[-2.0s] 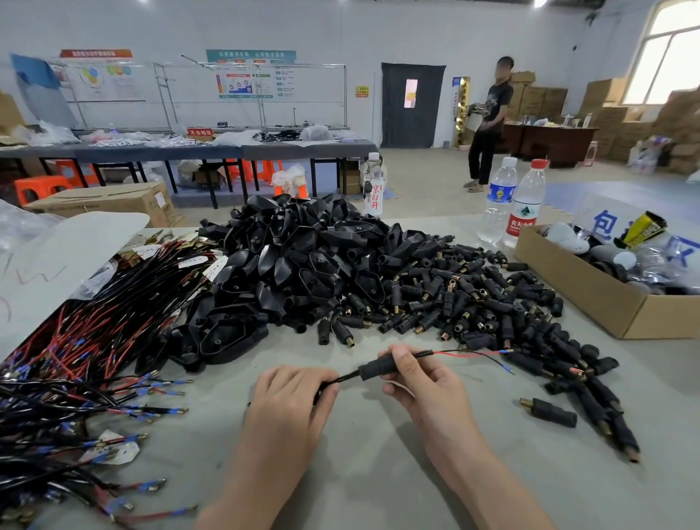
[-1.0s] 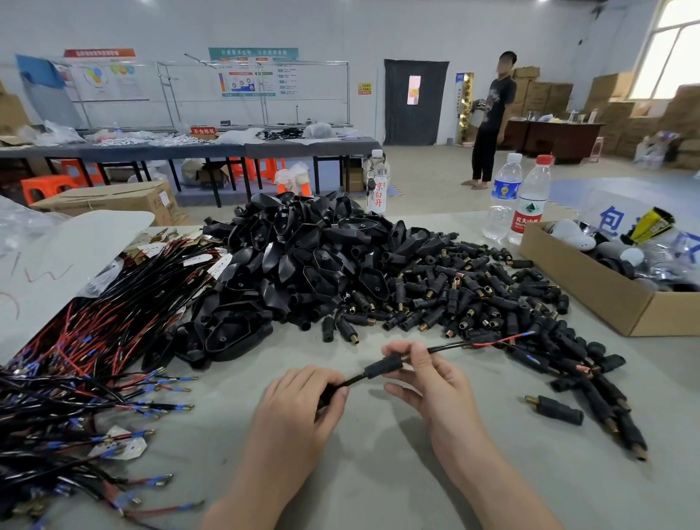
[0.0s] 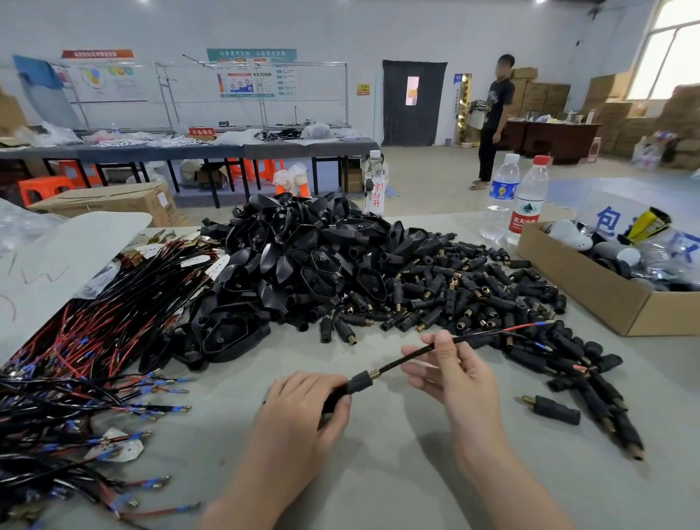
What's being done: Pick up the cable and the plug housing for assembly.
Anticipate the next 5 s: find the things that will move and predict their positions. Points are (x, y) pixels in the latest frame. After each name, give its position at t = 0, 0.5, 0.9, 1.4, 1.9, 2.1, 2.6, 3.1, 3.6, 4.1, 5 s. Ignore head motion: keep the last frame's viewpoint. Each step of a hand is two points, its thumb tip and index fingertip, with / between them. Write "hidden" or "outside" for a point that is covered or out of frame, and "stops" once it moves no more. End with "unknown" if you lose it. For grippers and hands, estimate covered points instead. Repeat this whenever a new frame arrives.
black sleeved cable with red and black leads: (440, 345) (433, 354) (443, 353) (440, 357) (442, 365) (441, 367) (441, 359) (437, 356) (450, 356) (446, 354) outside
black rubber stem with brass tip: (359, 382) (357, 379) (370, 372) (370, 373) (366, 378) (362, 382) (344, 389) (345, 389) (366, 374) (355, 380) outside
black plastic plug housing: (329, 401) (325, 399) (322, 393) (325, 394) (331, 395) (330, 398) (324, 409) (324, 409) (329, 393) (329, 399) outside
left hand: (346, 401)/(346, 394) (346, 398)/(346, 390) (339, 400)/(342, 379) (341, 404)/(345, 378) (347, 399)/(345, 375) (348, 399)/(346, 378) (350, 400)/(346, 383) (350, 402)/(347, 388) (346, 399)/(347, 370) (352, 394)/(349, 372) outside
right hand: (440, 331)/(419, 339) (371, 376)/(366, 369) (389, 364)/(382, 360) (388, 357)/(383, 359) (380, 364)/(372, 370) (376, 366)/(366, 373) (384, 361)/(372, 373) (381, 368)/(374, 373) (409, 356)/(398, 360) (393, 358)/(385, 363) outside

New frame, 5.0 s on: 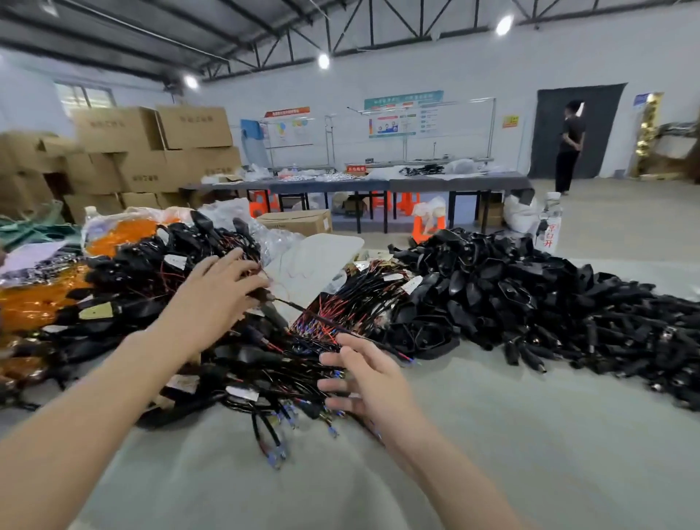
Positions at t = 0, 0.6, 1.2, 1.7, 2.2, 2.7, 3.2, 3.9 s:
black sleeved cable with small LED board: hidden hidden hidden hidden (429, 357) (457, 358) (405, 363) (513, 367)
black plastic plug housing: hidden hidden hidden hidden hidden hidden (437, 349) (604, 427)
left hand: (253, 300)/(262, 278) (319, 337)/(325, 319) (351, 322)/(349, 312) (371, 307)/(373, 312) (433, 384)/(444, 392) (467, 391)/(477, 387) (405, 376)/(422, 372) (518, 402)/(538, 402)
right hand: (343, 350)/(333, 339) (425, 374)/(412, 359) (469, 373)/(459, 363) (472, 377)/(464, 368) (453, 352)/(447, 351) (436, 346)/(442, 341) (445, 348)/(450, 352) (591, 406)/(584, 404)

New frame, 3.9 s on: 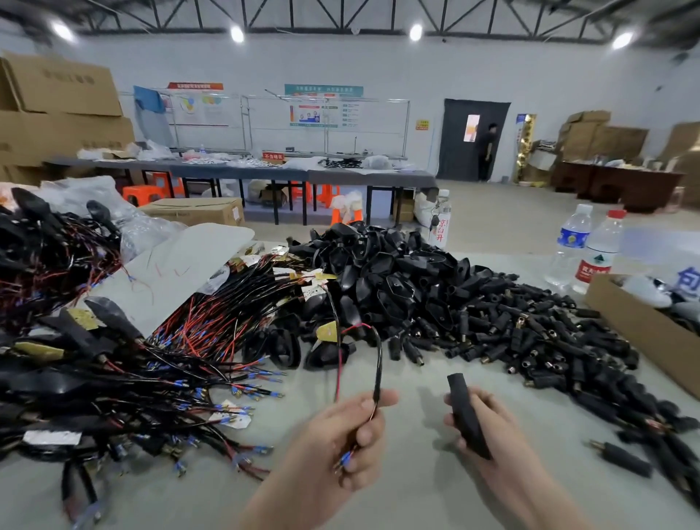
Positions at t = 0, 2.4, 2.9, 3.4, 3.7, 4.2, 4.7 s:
black sleeved cable with small LED board: (378, 372) (378, 446) (364, 426) (353, 410) (375, 388) (407, 388) (418, 382)
black plastic plug housing: (468, 417) (433, 413) (428, 421) (423, 399) (436, 392) (451, 395) (439, 389)
left hand: (380, 411)/(401, 408) (447, 402)/(447, 396) unknown
right hand: (458, 398)/(453, 397) (443, 397)/(421, 393) (432, 404)/(419, 395) (450, 386)/(430, 383) (472, 384)/(457, 382) (514, 378)/(495, 376) (506, 366)/(482, 367)

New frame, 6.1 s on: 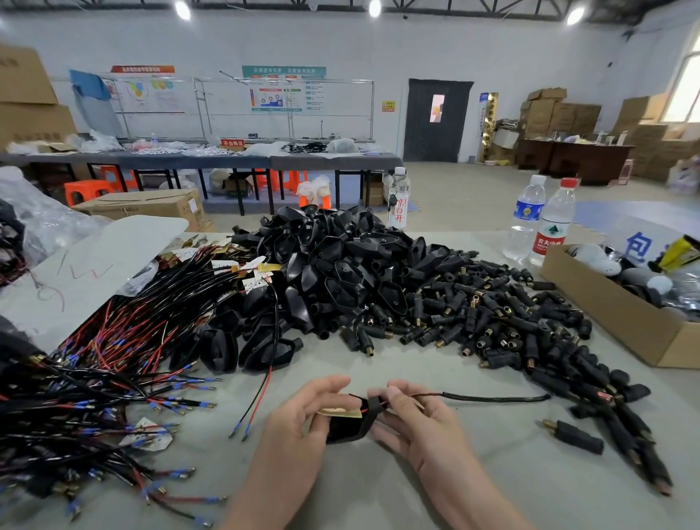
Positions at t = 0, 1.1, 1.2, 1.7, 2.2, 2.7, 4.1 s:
black sleeved cable with small LED board: (454, 397) (384, 372) (370, 380) (382, 409) (359, 400) (352, 396) (381, 399)
black plastic plug housing: (352, 421) (273, 386) (249, 387) (229, 402) (231, 400) (233, 402) (284, 419)
left hand: (316, 419)/(348, 383) (245, 383)/(265, 370) (220, 382)/(241, 367) (379, 435)/(380, 412) (329, 409)/(339, 406) (313, 426)/(326, 411) (268, 388)/(284, 383)
right hand: (387, 393)/(385, 389) (430, 365)/(414, 366) (451, 365)/(429, 363) (418, 369)/(392, 369) (447, 358)/(420, 355) (465, 360)/(440, 356) (451, 370)/(442, 364)

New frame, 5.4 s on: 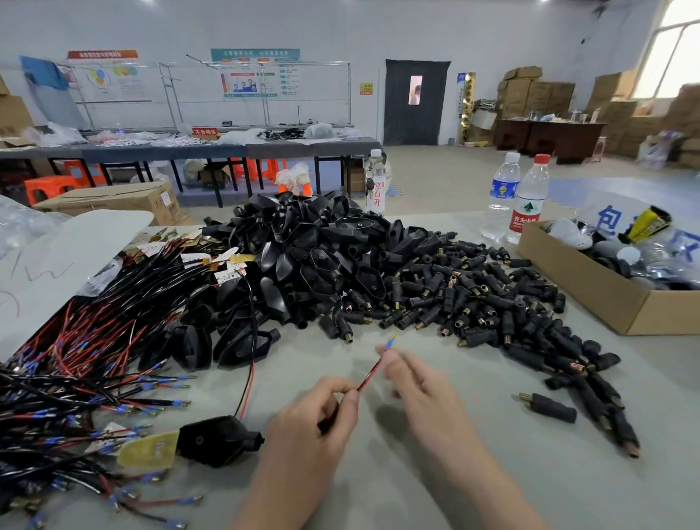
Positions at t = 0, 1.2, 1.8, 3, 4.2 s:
black sleeved cable with small LED board: (328, 422) (313, 421) (309, 417) (308, 411) (325, 420)
black rubber stem with brass tip: hidden (425, 360) (420, 360) (356, 390) (384, 378)
left hand: (358, 401)/(355, 399) (344, 396)/(334, 396) (336, 393)/(329, 392) (329, 379)/(342, 384) (341, 393)/(348, 402)
right hand: (385, 354)/(367, 348) (432, 349)/(431, 340) (429, 350)/(426, 342) (377, 368)/(355, 366) (406, 354)/(384, 352)

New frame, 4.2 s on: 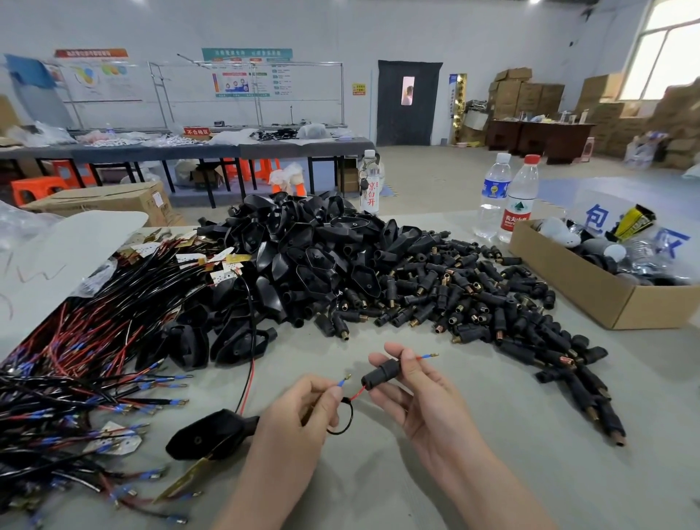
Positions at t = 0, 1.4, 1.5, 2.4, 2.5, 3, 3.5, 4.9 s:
black sleeved cable with small LED board: (323, 415) (309, 413) (308, 414) (307, 411) (310, 414) (306, 412) (309, 415) (319, 400)
black rubber stem with brass tip: (381, 374) (365, 381) (364, 382) (367, 379) (371, 379) (364, 380) (367, 376) (343, 380)
left hand: (338, 389)/(345, 397) (340, 396)/(342, 396) (338, 395)/(341, 397) (331, 390)/(337, 401) (336, 392)/(341, 408) (335, 388)/(337, 396) (346, 401)/(341, 401) (337, 398)/(331, 392)
right hand: (401, 351)/(380, 348) (385, 363)/(367, 357) (381, 366)/(363, 359) (386, 363)/(368, 351) (389, 363)/(374, 349) (381, 363)/(366, 356) (387, 359)/(371, 355) (402, 346)/(383, 349)

